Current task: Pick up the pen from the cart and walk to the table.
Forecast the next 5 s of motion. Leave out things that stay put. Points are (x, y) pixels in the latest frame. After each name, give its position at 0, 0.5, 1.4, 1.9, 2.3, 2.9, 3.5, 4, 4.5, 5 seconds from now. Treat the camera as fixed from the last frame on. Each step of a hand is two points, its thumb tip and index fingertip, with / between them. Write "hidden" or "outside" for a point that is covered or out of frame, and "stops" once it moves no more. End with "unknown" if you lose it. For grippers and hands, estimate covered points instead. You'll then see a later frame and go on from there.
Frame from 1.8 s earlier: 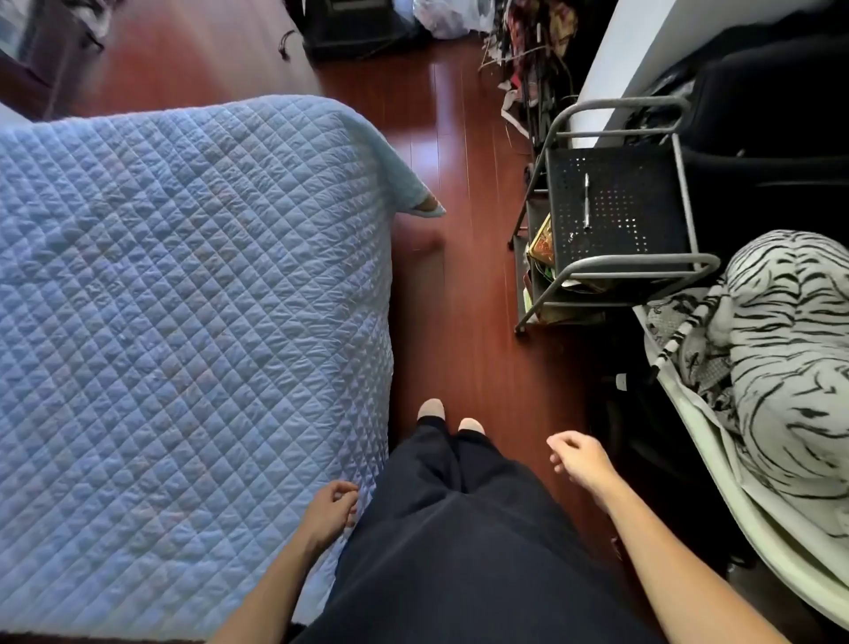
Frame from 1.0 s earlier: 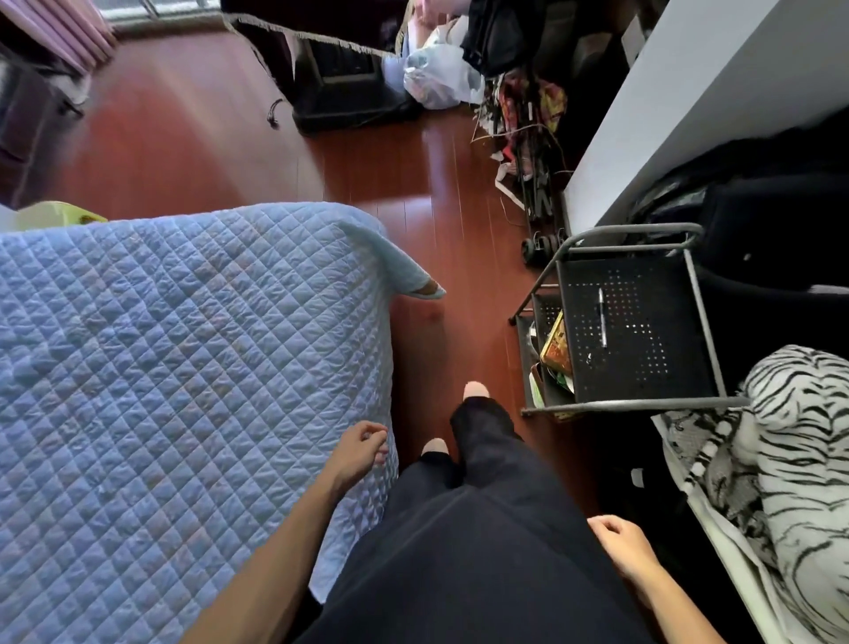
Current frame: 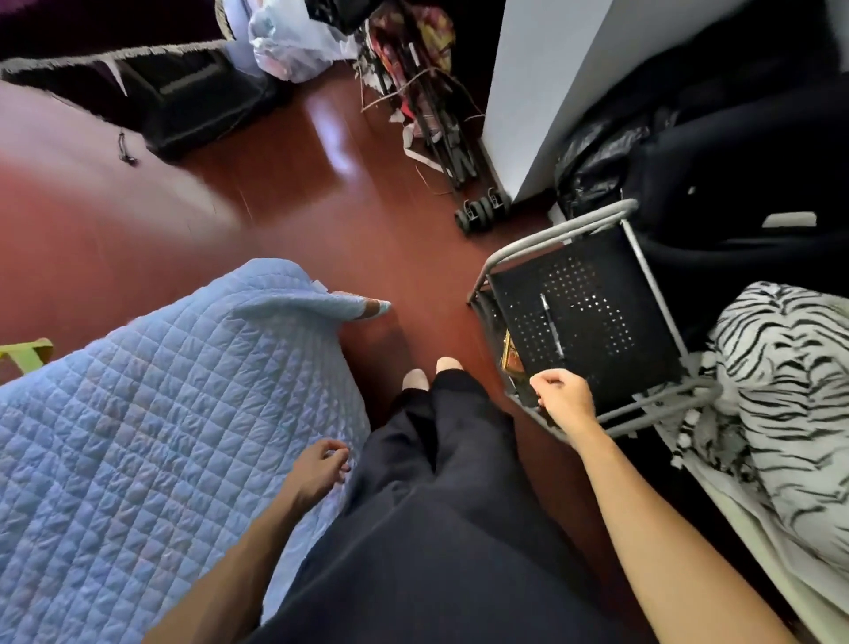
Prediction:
clear pen barrel with black grip: (553, 329) (551, 320) (521, 330) (455, 338) (410, 290) (310, 126) outside outside outside outside
clear pen cap with black clip: (544, 301) (545, 302) (520, 291) (438, 293) (390, 241) (294, 78) outside outside outside outside
left hand: (341, 454)/(348, 460) (389, 430)/(395, 435) (356, 425)/(362, 428) (314, 468)/(325, 468) (299, 482)/(309, 484) (210, 246)/(215, 247) (159, 234)/(173, 238) (85, 176)/(85, 171) outside outside
right hand: (533, 386)/(529, 386) (550, 328)/(559, 327) (520, 333)/(522, 332) (450, 342)/(444, 336) (400, 284)/(395, 280) (294, 116)/(288, 112) outside outside outside outside

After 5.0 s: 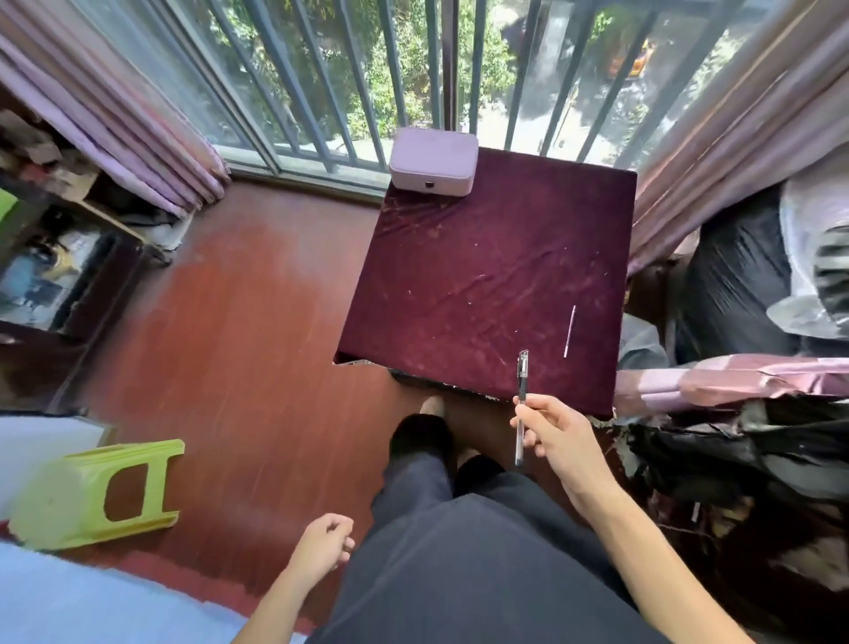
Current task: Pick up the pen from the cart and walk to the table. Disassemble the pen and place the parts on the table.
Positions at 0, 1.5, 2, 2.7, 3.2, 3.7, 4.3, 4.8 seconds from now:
clear pen barrel with black grip: (520, 412) (489, 319) (483, 326) (475, 314) (474, 311) (475, 287) stops
clear pen cap with black clip: (523, 364) (491, 291) (493, 317) (493, 309) (492, 302) (500, 265) stops
left hand: (344, 534)/(351, 538) (492, 307)/(498, 311) (477, 329)/(489, 330) (484, 309)/(487, 320) (484, 305)/(488, 312) (479, 286)/(486, 288) (474, 281)/(483, 279) (473, 282)/(482, 281)
right hand: (519, 409)/(514, 404) (488, 323)/(490, 316) (495, 314)/(488, 315) (492, 311)/(487, 312) (492, 304)/(486, 306) (500, 263)/(501, 263) (498, 254)/(496, 256) (509, 250)/(502, 253)

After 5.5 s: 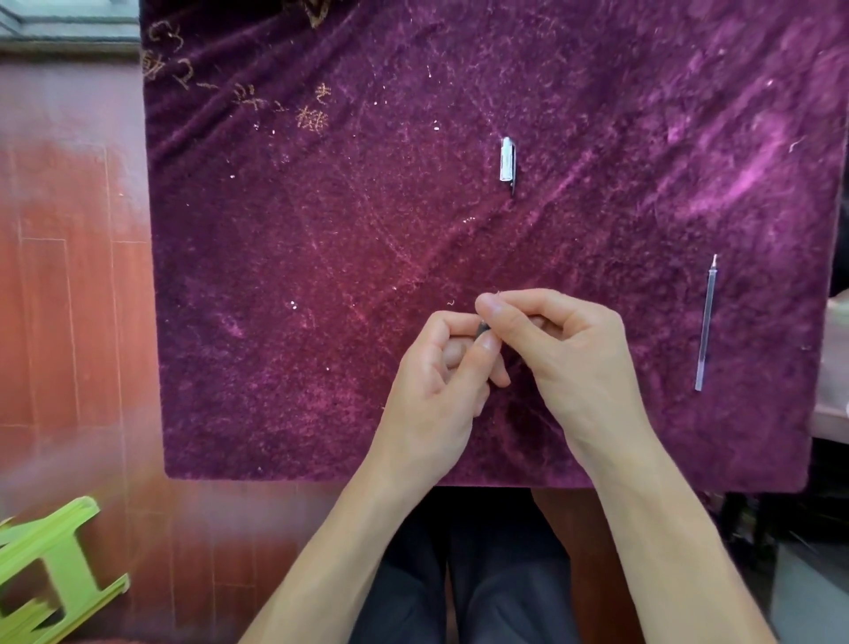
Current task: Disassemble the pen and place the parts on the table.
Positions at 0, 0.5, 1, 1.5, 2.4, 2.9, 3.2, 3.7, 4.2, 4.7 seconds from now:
clear pen barrel with black grip: (482, 332) (475, 318) (465, 315) (467, 309) (470, 303) (468, 298) (470, 297) (476, 292) (473, 274) (474, 257)
small metal pen nose cone: (466, 276) (479, 307) (470, 301) (471, 297) (473, 291) (474, 279) (475, 282) (486, 257) (513, 199) (535, 153)
thin ink cartridge: hidden hidden hidden hidden hidden hidden hidden (483, 271) (480, 250) (479, 235)
left hand: (487, 335)/(497, 336) (464, 325)/(497, 332) (450, 321)/(484, 346) (449, 315)/(487, 321) (451, 310)/(486, 320) (451, 305)/(485, 330) (451, 304)/(490, 307) (457, 300)/(494, 299) (459, 283)/(495, 281) (458, 266)/(495, 262)
right hand: (486, 304)/(483, 312) (486, 291)/(467, 298) (482, 297)/(467, 293) (483, 287)/(474, 286) (480, 285)/(467, 289) (483, 284)/(462, 282) (482, 277)/(478, 280) (500, 254)/(486, 254) (548, 164)/(545, 159) (540, 158)/(532, 150)

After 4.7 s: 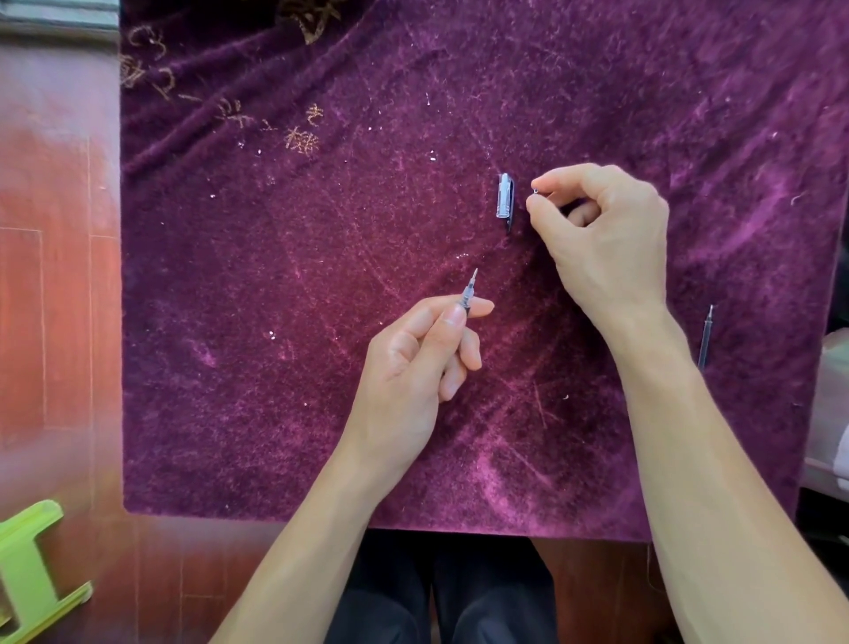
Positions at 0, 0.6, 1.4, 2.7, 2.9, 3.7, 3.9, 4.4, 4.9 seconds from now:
clear pen barrel with black grip: (466, 301) (474, 290) (488, 339) (478, 350) (483, 353) (560, 350) (574, 353) (575, 358) (568, 353)
thin ink cartridge: (472, 279) (481, 267) (495, 329) (522, 267) (563, 232) (764, 402) (753, 402) (752, 399) (742, 416)
thin ink cartridge: (706, 339) (706, 339) (706, 339) (706, 339) (706, 339) (706, 339) (706, 339) (706, 339) (703, 376)
left hand: (449, 311)/(488, 308) (456, 299)/(492, 298) (474, 343)/(510, 355) (463, 356)/(503, 360) (469, 359)/(508, 363) (550, 354)/(584, 363) (563, 357)/(595, 368) (563, 364)/(594, 370) (556, 357)/(590, 365)
right hand: (540, 197)/(532, 188) (539, 204)/(537, 183) (515, 331)/(501, 321) (552, 186)/(536, 203) (598, 142)/(581, 157) (762, 331)/(774, 335) (751, 335)/(753, 336) (748, 333)/(745, 331) (722, 312)/(721, 324)

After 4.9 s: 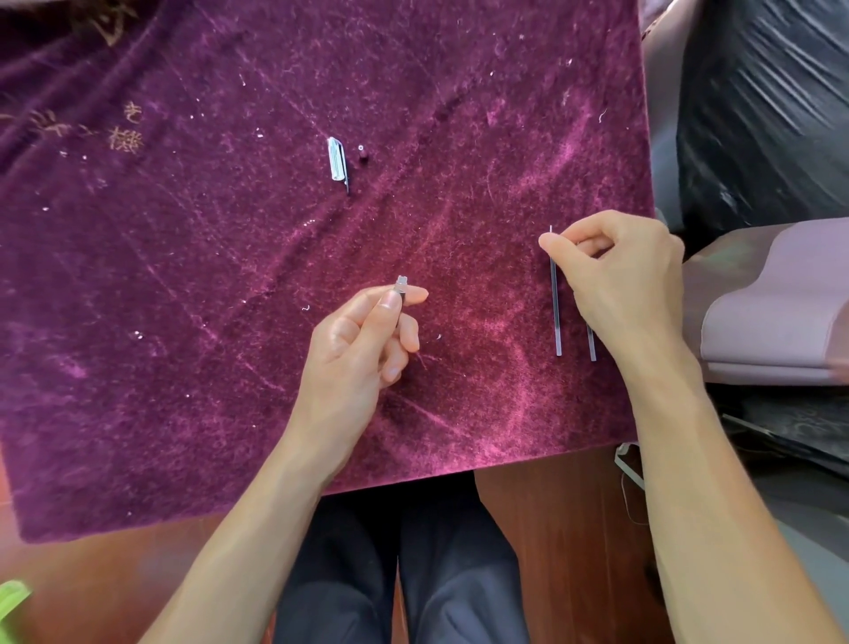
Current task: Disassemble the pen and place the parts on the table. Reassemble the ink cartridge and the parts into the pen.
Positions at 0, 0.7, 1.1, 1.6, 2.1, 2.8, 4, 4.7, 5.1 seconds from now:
clear pen barrel with black grip: (401, 288) (378, 284) (300, 291) (268, 313) (277, 312) (302, 321) (306, 288) (301, 265) (296, 244)
thin ink cartridge: (554, 292) (529, 278) (412, 247) (333, 240) (342, 237) (337, 237) (311, 272) (314, 243) (307, 224)
left hand: (389, 293)/(425, 295) (365, 291)/(403, 291) (288, 300)/(328, 296) (250, 327)/(290, 315) (258, 326)/(296, 315) (285, 329)/(321, 320) (287, 302)/(322, 290) (282, 277)/(320, 271) (279, 254)/(316, 251)
right hand: (549, 228)/(555, 241) (534, 221)/(531, 241) (441, 186)/(430, 201) (359, 194)/(353, 204) (379, 199)/(375, 208) (368, 180)/(360, 192) (316, 263)/(305, 266) (346, 218)/(339, 211) (364, 152)/(366, 134)

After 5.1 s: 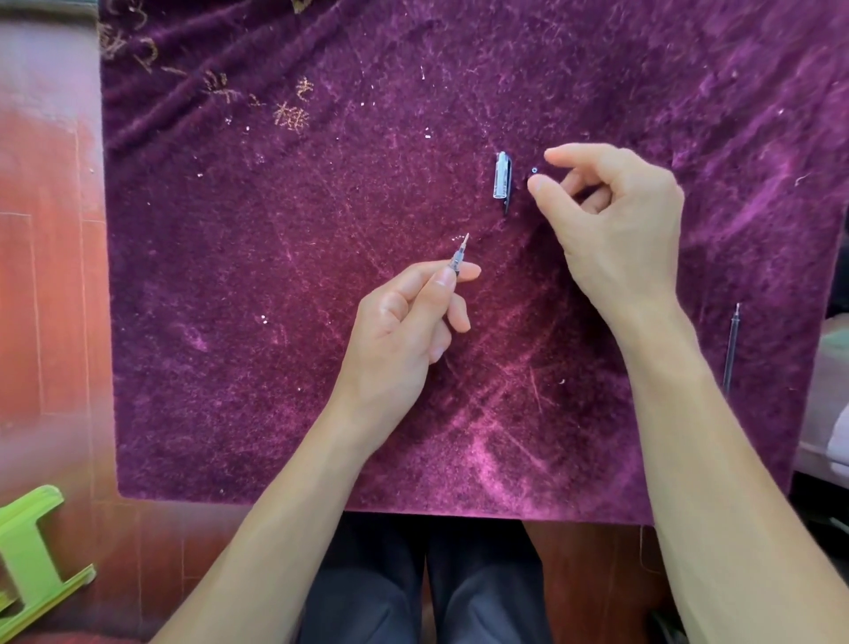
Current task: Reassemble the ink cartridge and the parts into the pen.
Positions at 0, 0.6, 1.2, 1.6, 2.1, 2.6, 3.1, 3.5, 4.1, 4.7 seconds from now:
clear pen barrel with black grip: (455, 266) (459, 264) (456, 300) (448, 312) (450, 329) (460, 334) (474, 322) (476, 322) (470, 329) (477, 339)
small metal pen nose cone: (533, 171) (541, 169) (474, 266) (454, 297) (456, 314) (469, 317) (481, 308) (483, 310) (477, 316) (482, 332)
thin ink cartridge: (464, 243) (468, 243) (466, 279) hidden hidden hidden hidden hidden hidden hidden
left hand: (438, 274)/(472, 276) (443, 272)/(477, 274) (436, 310)/(468, 309) (430, 322)/(462, 317) (431, 337)/(469, 332) (443, 341)/(478, 338) (454, 332)/(486, 325) (458, 334)/(491, 330) (451, 339)/(486, 333) (459, 344)/(498, 358)
right hand: (541, 176)/(544, 156) (555, 169)/(541, 173) (486, 262)/(478, 268) (467, 292)/(455, 297) (467, 315)/(452, 320) (475, 321)/(461, 327) (493, 312)/(472, 313) (499, 312)/(474, 304) (488, 316)/(467, 316) (485, 323)/(479, 330)

